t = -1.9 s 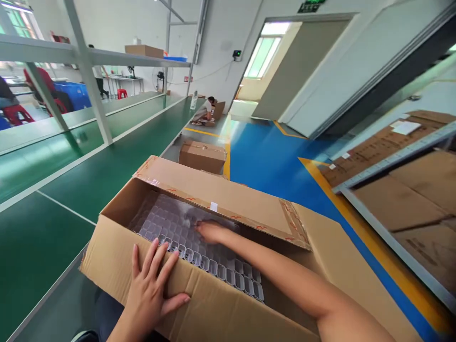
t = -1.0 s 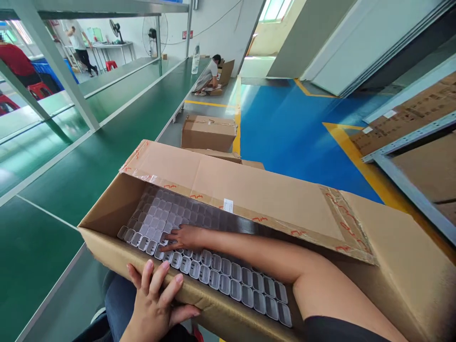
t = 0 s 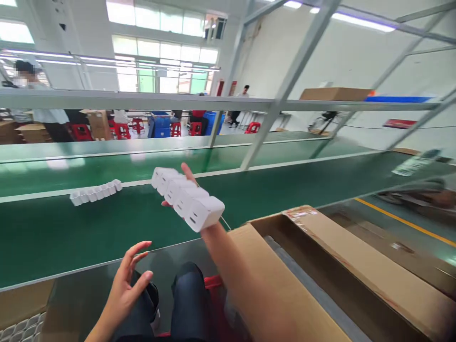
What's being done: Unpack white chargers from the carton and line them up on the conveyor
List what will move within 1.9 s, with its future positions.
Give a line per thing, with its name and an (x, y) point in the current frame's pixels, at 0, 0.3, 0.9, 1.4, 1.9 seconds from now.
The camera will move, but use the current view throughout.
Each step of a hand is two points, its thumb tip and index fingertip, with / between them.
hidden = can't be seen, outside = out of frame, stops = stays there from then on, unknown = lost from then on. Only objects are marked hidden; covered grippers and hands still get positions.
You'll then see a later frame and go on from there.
row of five white chargers: (187, 198) (132, 293) (149, 333) (170, 332) (167, 327)
left hand: (213, 267)/(211, 242) (176, 293)/(158, 249) (196, 326)/(197, 276) (213, 322)/(210, 273) (211, 324)/(209, 276)
right hand: (249, 191)/(246, 165) (212, 249)/(191, 236) (226, 276)/(199, 263) (238, 273)/(207, 258) (234, 272)/(204, 261)

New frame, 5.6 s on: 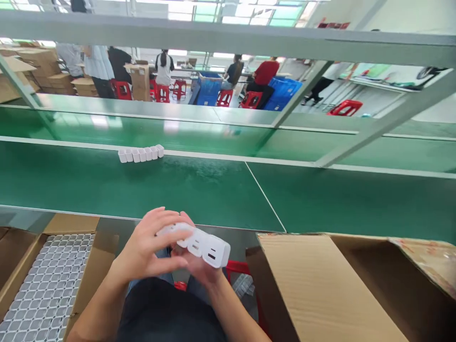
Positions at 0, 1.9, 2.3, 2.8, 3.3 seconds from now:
long open cardboard carton: (360, 290) (420, 315) outside outside outside
left hand: (245, 249)/(250, 228) outside outside outside outside
right hand: (263, 228)/(244, 212) outside outside outside outside

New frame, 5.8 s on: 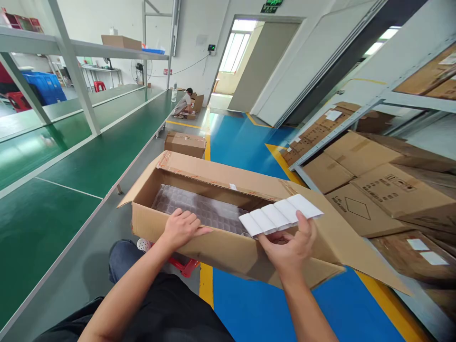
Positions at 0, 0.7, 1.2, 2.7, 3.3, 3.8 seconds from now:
row of white chargers: (280, 215) (249, 213) (97, 334) outside hidden hidden
long open cardboard carton: (232, 219) (212, 220) (117, 315) stops
left hand: (275, 226)/(258, 226) (236, 221)/(226, 226) (145, 304)/(135, 281) outside outside outside
right hand: (321, 227)/(362, 209) (284, 219)/(325, 196) (187, 249)/(168, 239) outside outside outside

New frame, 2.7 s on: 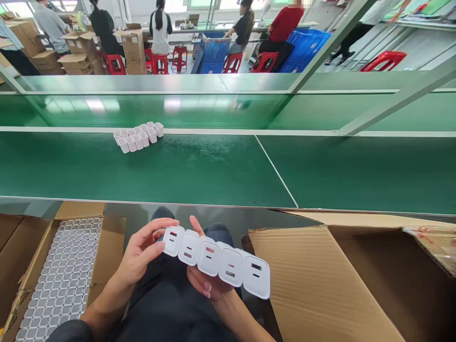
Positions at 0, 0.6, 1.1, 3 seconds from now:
row of white chargers: (214, 259) (207, 255) (205, 248) (196, 240)
left hand: (228, 238)/(236, 222) (259, 264)/(260, 238) (249, 256)/(264, 263) (252, 273)/(268, 276)
right hand: (279, 236)/(252, 214) (279, 235)/(248, 216) (285, 240)/(251, 214) (262, 229)/(251, 212)

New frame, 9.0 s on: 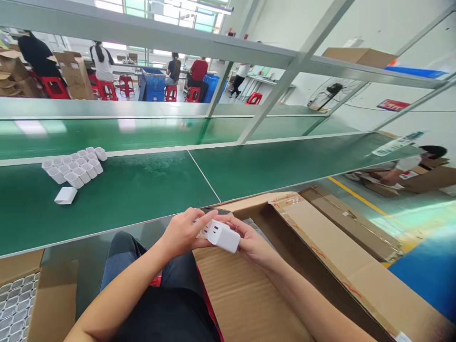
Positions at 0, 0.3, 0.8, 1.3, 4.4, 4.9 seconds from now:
pair of white chargers: (224, 236) (149, 201) (71, 212) (39, 220) stops
single white charger: (204, 231) (129, 247) (50, 298) (73, 305) (80, 298) (85, 294)
left hand: (280, 237)/(277, 212) (215, 226)/(210, 207) (175, 253)/(152, 229) (188, 262)/(170, 231) (194, 267)/(175, 238) (192, 263)/(174, 239)
right hand: (284, 230)/(277, 216) (228, 188)/(225, 182) (165, 181)/(170, 170) (170, 283)/(157, 247) unknown

